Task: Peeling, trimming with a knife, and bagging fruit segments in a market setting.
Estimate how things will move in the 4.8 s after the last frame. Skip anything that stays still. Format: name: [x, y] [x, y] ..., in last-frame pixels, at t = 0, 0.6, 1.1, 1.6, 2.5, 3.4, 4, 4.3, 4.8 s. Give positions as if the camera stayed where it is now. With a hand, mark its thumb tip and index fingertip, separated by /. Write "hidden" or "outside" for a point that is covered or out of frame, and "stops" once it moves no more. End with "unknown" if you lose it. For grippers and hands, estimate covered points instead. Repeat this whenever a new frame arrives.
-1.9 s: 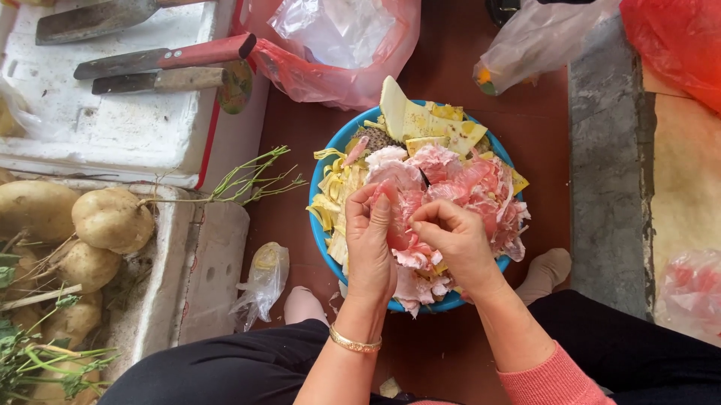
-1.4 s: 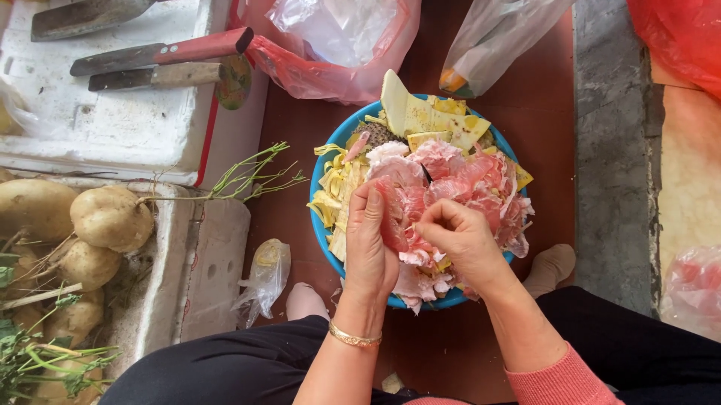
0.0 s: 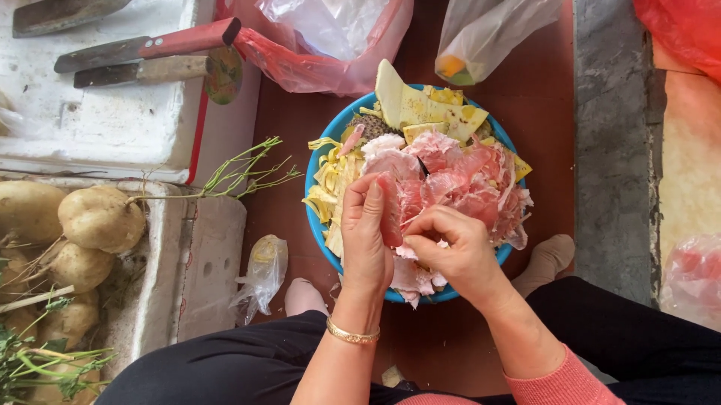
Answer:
pink pomelo segment: [390, 211] [397, 210] [398, 217] [386, 214] [384, 228] [380, 230] [380, 228] [379, 225] [385, 228]
small wooden-handled paring knife: [424, 168] [424, 168] [424, 168] [424, 168] [424, 168] [463, 230] [494, 237] [530, 266] [448, 273]
left hand: [371, 185]/[376, 178] [390, 188]/[390, 177] [383, 191]/[389, 182] [366, 186]/[377, 181] [357, 190]/[379, 185] [369, 192]/[367, 191] [353, 188]/[369, 181] [355, 187]/[379, 189] [356, 187]/[382, 206]
right hand: [408, 237]/[406, 235] [400, 225]/[407, 231] [409, 237]/[411, 234] [429, 227]/[430, 218] [452, 221]/[446, 213] [476, 240]/[476, 234] [520, 246]/[504, 196] [540, 286]/[509, 234] [440, 308]/[431, 253]

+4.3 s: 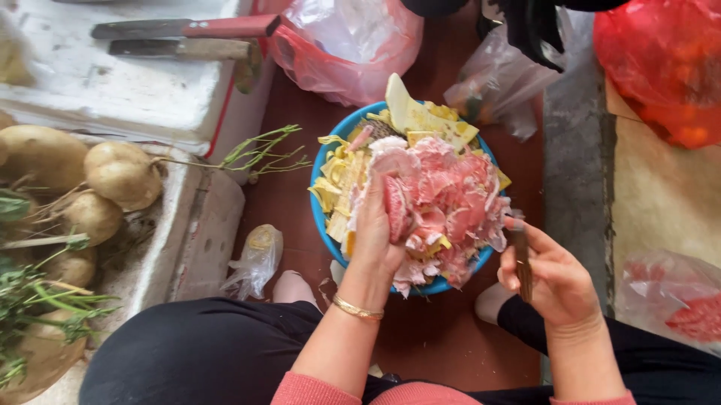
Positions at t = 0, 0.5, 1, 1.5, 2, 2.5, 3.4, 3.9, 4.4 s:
pink pomelo segment: [394, 208] [398, 213] [397, 213] [402, 213] [408, 220] [409, 214] [420, 211] [430, 219] [436, 217]
small wooden-handled paring knife: [520, 253] [450, 257] [437, 262] [429, 251] [435, 239] [428, 241] [434, 235] [456, 248] [447, 237]
left hand: [378, 172]/[396, 177] [377, 174]/[397, 193] [374, 176]/[389, 195] [375, 181]/[387, 186] [383, 178]/[393, 191] [384, 178]/[390, 186] [403, 179]/[418, 175] [419, 183]/[440, 170] [429, 189]/[445, 175]
right hand: [532, 264]/[507, 222] [447, 281]/[439, 235] [441, 288]/[439, 243] [428, 271]/[431, 230] [433, 258]/[433, 209] [429, 264]/[430, 219] [434, 251]/[432, 211] [464, 263]/[458, 211] [448, 252]/[446, 215]

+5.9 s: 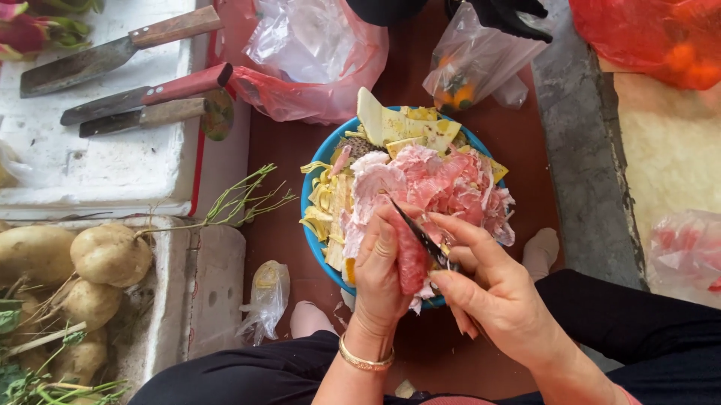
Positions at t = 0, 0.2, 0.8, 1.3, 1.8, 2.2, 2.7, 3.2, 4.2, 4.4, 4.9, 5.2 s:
pink pomelo segment: [410, 250] [399, 245] [409, 256] [414, 262] [420, 257] [372, 233] [361, 231] [406, 213] outside outside hidden hidden
small wooden-handled paring knife: [440, 259] [436, 271] [430, 267] [433, 266] [464, 273] [491, 232] [438, 209] stops
left hand: [386, 222]/[413, 215] [374, 218]/[402, 209] [383, 227]/[412, 216] [395, 229]/[425, 223] [407, 229]/[424, 227] [348, 204]/[374, 202] [336, 208]/[353, 194] [373, 194]/[394, 180] [544, 254]/[539, 225] [519, 244]/[516, 220] [501, 217]/[485, 195] [335, 193]/[317, 177]
right hand: [443, 275]/[432, 219] [439, 290]/[425, 234] [431, 287]/[423, 230] [434, 287]/[426, 242] [467, 269]/[441, 234] [495, 232]/[487, 204] [440, 194]/[451, 195] [456, 206]/[476, 141] outside outside outside unknown

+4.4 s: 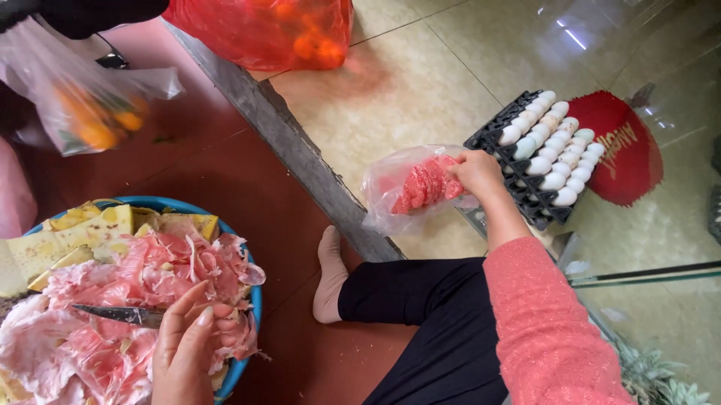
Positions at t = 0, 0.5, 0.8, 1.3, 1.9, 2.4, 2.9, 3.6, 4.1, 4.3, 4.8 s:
small wooden-handled paring knife: [137, 316] [137, 316] [137, 316] [130, 317] [171, 335] [128, 365] [161, 328] [114, 395] outside outside outside
pink pomelo segment with pale membrane: hidden hidden hidden hidden [67, 381] outside [139, 382] outside outside stops
left hand: [207, 315]/[204, 286] [127, 330]/[125, 300] outside [85, 404]/[84, 401] [125, 368]/[87, 379] outside outside/[74, 369] [18, 403]/[52, 394] outside outside outside
right hand: [449, 168]/[451, 177] [428, 160]/[430, 153] unknown

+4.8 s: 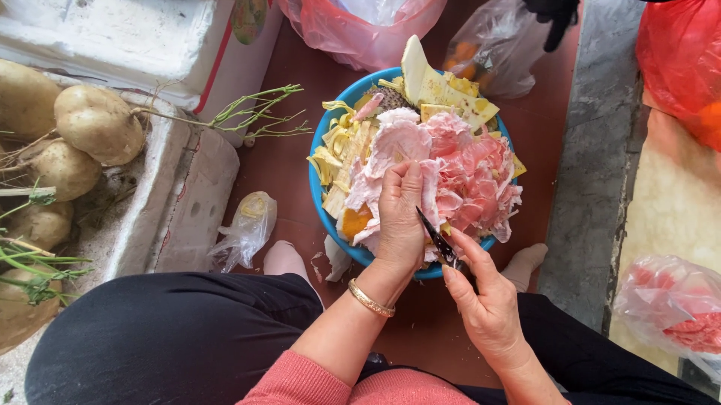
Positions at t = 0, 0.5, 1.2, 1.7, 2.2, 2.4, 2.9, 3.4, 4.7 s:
small wooden-handled paring knife: [446, 250] [457, 238] [465, 215] [475, 220] [484, 218] [487, 208] [503, 204] [458, 169] [458, 164]
pink pomelo segment with pale membrane: [429, 197] [449, 210] [459, 224] [454, 219] [459, 221] [468, 235] [442, 225] [416, 201] [431, 201]
left hand: [414, 167]/[419, 171] [442, 176]/[442, 177] [447, 178]/[449, 186] [454, 178]/[451, 187] [454, 180]/[460, 186] [470, 188]/[475, 190] [459, 192]/[474, 188] [416, 163]/[424, 173] [428, 167]/[435, 180]
right hand: [448, 272]/[456, 232] [457, 263]/[469, 219] [472, 241]/[481, 199] [477, 244]/[488, 201] [482, 240]/[496, 201] [482, 229]/[491, 193] [510, 203]/[479, 180] [468, 164]/[479, 155] [444, 194]/[442, 192]

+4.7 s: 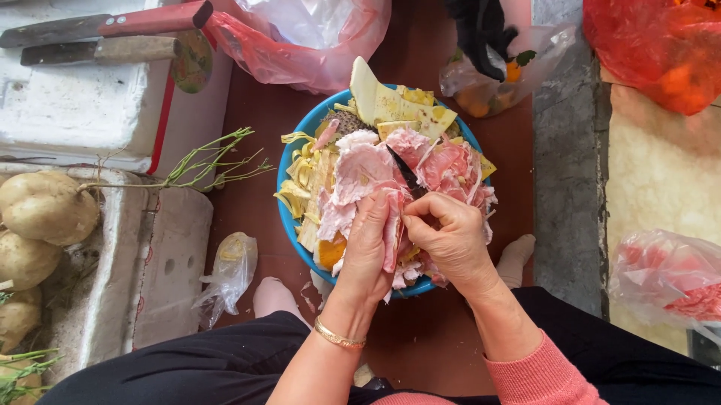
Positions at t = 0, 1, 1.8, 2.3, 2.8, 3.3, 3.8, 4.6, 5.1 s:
pink pomelo segment with pale membrane: [393, 228] [396, 237] [393, 232] [401, 235] [407, 225] [407, 220] [373, 206] [385, 219] [362, 211]
left hand: [384, 195]/[394, 206] [384, 196]/[392, 195] [377, 195]/[387, 197] [384, 200]/[394, 201] [399, 199]/[421, 186] [394, 202]/[403, 188] [373, 205]/[360, 179] [362, 191]/[365, 182] [348, 181]/[357, 167]
right hand: [406, 219]/[403, 217] [401, 214]/[398, 208] [415, 209]/[410, 202] [414, 209]/[411, 206] [425, 213]/[420, 214] [433, 208]/[427, 216] [383, 235]/[386, 234] [394, 227]/[398, 227] [408, 208]/[431, 198]

